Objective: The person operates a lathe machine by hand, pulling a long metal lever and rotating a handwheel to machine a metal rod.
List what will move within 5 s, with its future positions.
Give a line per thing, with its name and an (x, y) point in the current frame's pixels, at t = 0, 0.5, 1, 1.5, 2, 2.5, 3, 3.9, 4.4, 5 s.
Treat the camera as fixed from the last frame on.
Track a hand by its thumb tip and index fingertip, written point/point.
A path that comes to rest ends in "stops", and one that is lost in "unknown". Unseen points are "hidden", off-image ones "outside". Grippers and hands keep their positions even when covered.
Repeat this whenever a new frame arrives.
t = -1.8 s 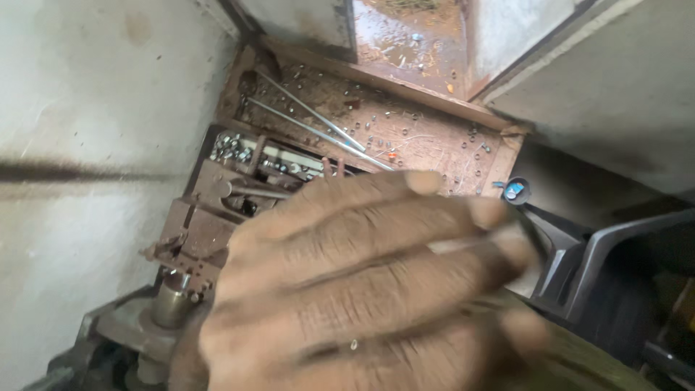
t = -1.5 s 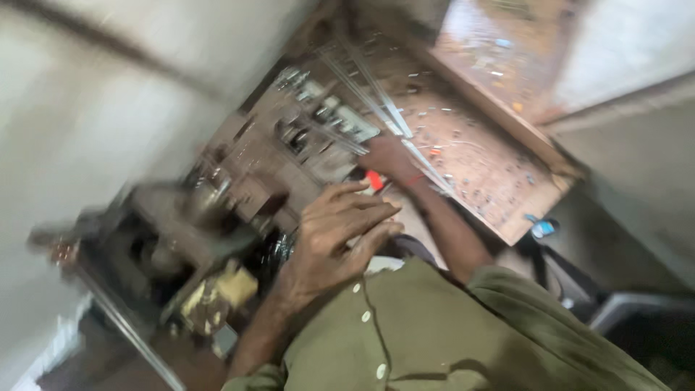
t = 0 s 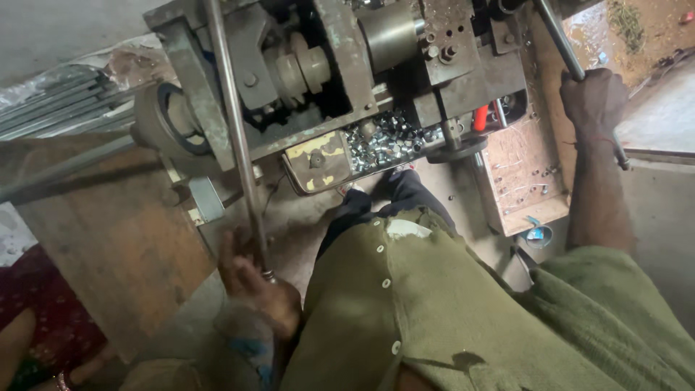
long metal lever with red cloth: (237, 136) (237, 142) (239, 166) (220, 150) (197, 146) stops
steel lever with round hub: (578, 76) (563, 77) (550, 98) stops
dark metal handwheel: (457, 150) (457, 150) (457, 150) (451, 166) (444, 162) (444, 161) (443, 165) (438, 153) (439, 156) (440, 159)
left hand: (231, 260)/(227, 233) (201, 298)/(181, 295) (194, 307)/(199, 290) (171, 321)/(169, 301) (165, 309)/(141, 304) (131, 316)/(138, 293) (130, 307)/(150, 291) (132, 301)/(157, 289) (134, 299)/(152, 284) (140, 306)/(145, 286)
right hand: (570, 73)/(584, 83) (553, 82)/(570, 85) (506, 124)/(523, 102) (457, 176)/(464, 166) (406, 178)/(412, 182) (427, 187)/(423, 189) (427, 190)/(423, 195) (465, 153)/(446, 173) (481, 149)/(459, 183) (483, 148)/(462, 181)

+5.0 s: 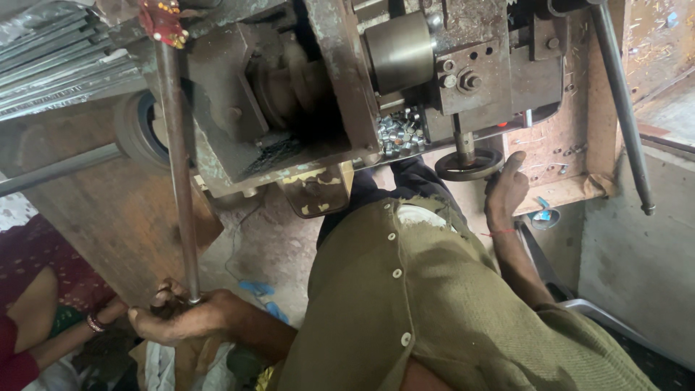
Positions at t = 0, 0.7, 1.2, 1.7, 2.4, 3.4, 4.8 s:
left hand: (138, 324)/(142, 297) (133, 314)/(150, 296) (161, 316)/(137, 315) (144, 319)/(135, 299) (138, 316)/(132, 299) (167, 314)/(156, 304) (139, 323)/(126, 313)
right hand: (523, 153)/(488, 180) (443, 190)/(448, 189) (438, 176)/(436, 174) (447, 186)/(447, 183) (523, 156)/(491, 186) (472, 175)/(467, 165) (507, 164)/(488, 194)

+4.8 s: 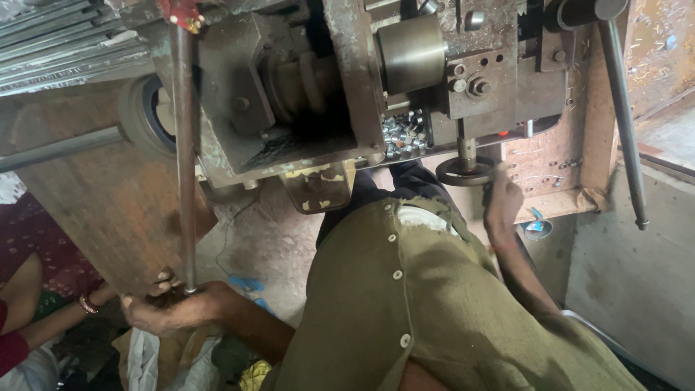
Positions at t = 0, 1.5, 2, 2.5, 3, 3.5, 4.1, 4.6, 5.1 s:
left hand: (133, 307)/(119, 298) (151, 283)/(128, 293) (152, 300)/(132, 298) (172, 277)/(137, 297) (175, 280)/(145, 300) (156, 304)/(133, 300) (133, 311)/(136, 284) (147, 308)/(136, 299) (156, 302)/(130, 294)
right hand: (506, 167)/(486, 196) (455, 185)/(457, 179) (521, 159)/(488, 182) (454, 178)/(450, 175) (451, 174)/(452, 167) (484, 181)/(474, 182) (519, 162)/(485, 169) (479, 171)/(471, 194) (457, 196)/(449, 196)

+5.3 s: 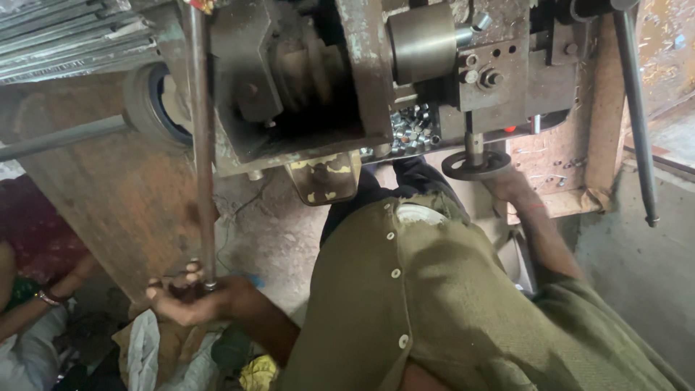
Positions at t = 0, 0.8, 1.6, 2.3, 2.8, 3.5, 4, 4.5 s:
left hand: (179, 276)/(152, 293) (156, 296)/(135, 281) (138, 302)/(140, 279) (179, 269)/(154, 286) (135, 296)/(132, 280) (138, 303)/(133, 277) (153, 279)/(145, 279) (181, 281)/(154, 292)
right hand: (466, 171)/(458, 164) (489, 163)/(473, 165) (461, 176)/(459, 181) (469, 171)/(458, 164) (469, 169)/(471, 158) (525, 157)/(490, 177) (456, 168)/(456, 166) (467, 173)/(458, 163)

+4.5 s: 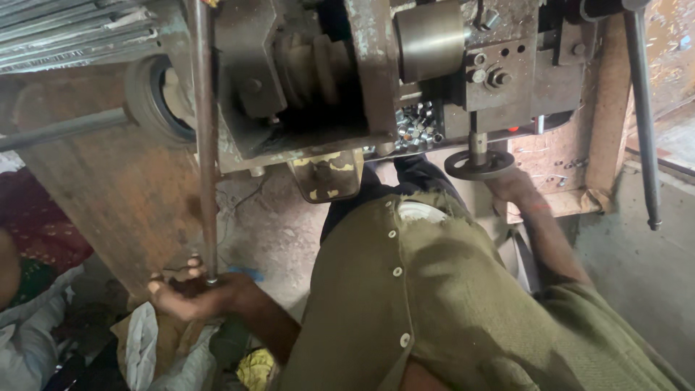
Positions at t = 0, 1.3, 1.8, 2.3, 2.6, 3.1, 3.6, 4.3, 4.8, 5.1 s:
long metal lever with red cloth: (206, 134) (193, 128) stops
left hand: (185, 275)/(159, 286) (143, 294)/(136, 273) (152, 302)/(137, 276) (167, 280)/(138, 288) (166, 286)/(136, 284) (149, 298)/(137, 274) (148, 301)/(137, 276) (166, 298)/(139, 278) (146, 294)/(154, 273) (152, 279)/(159, 278)
right hand: (473, 168)/(464, 158) (535, 150)/(499, 180) (484, 160)/(477, 159) (472, 166)/(463, 160) (486, 180)/(475, 182) (511, 161)/(486, 164) (525, 157)/(492, 175) (443, 184)/(448, 174) (483, 183)/(473, 175) (454, 172)/(455, 166)

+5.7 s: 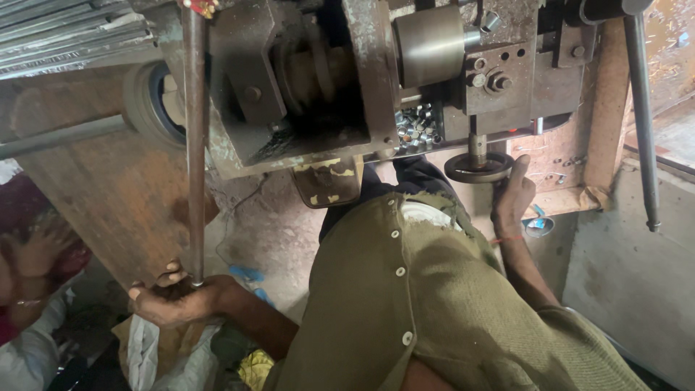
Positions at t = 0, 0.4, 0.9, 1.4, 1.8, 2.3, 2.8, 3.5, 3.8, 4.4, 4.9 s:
left hand: (145, 301)/(143, 279) (146, 303)/(151, 278) (181, 286)/(153, 289) (144, 299)/(154, 281) (143, 305)/(139, 279) (140, 304)/(143, 279) (153, 301)/(148, 283) (143, 303)/(153, 283) (157, 298)/(138, 294) (146, 303)/(144, 281) (147, 305)/(147, 279)
right hand: (528, 158)/(494, 161) (445, 173)/(446, 168) (462, 167)/(460, 162) (492, 175)/(484, 175) (512, 167)/(489, 161) (533, 157)/(500, 190) (494, 176)/(486, 181) (475, 185)/(469, 184) (449, 180)/(452, 175) (527, 158)/(494, 162) (449, 169)/(451, 167)

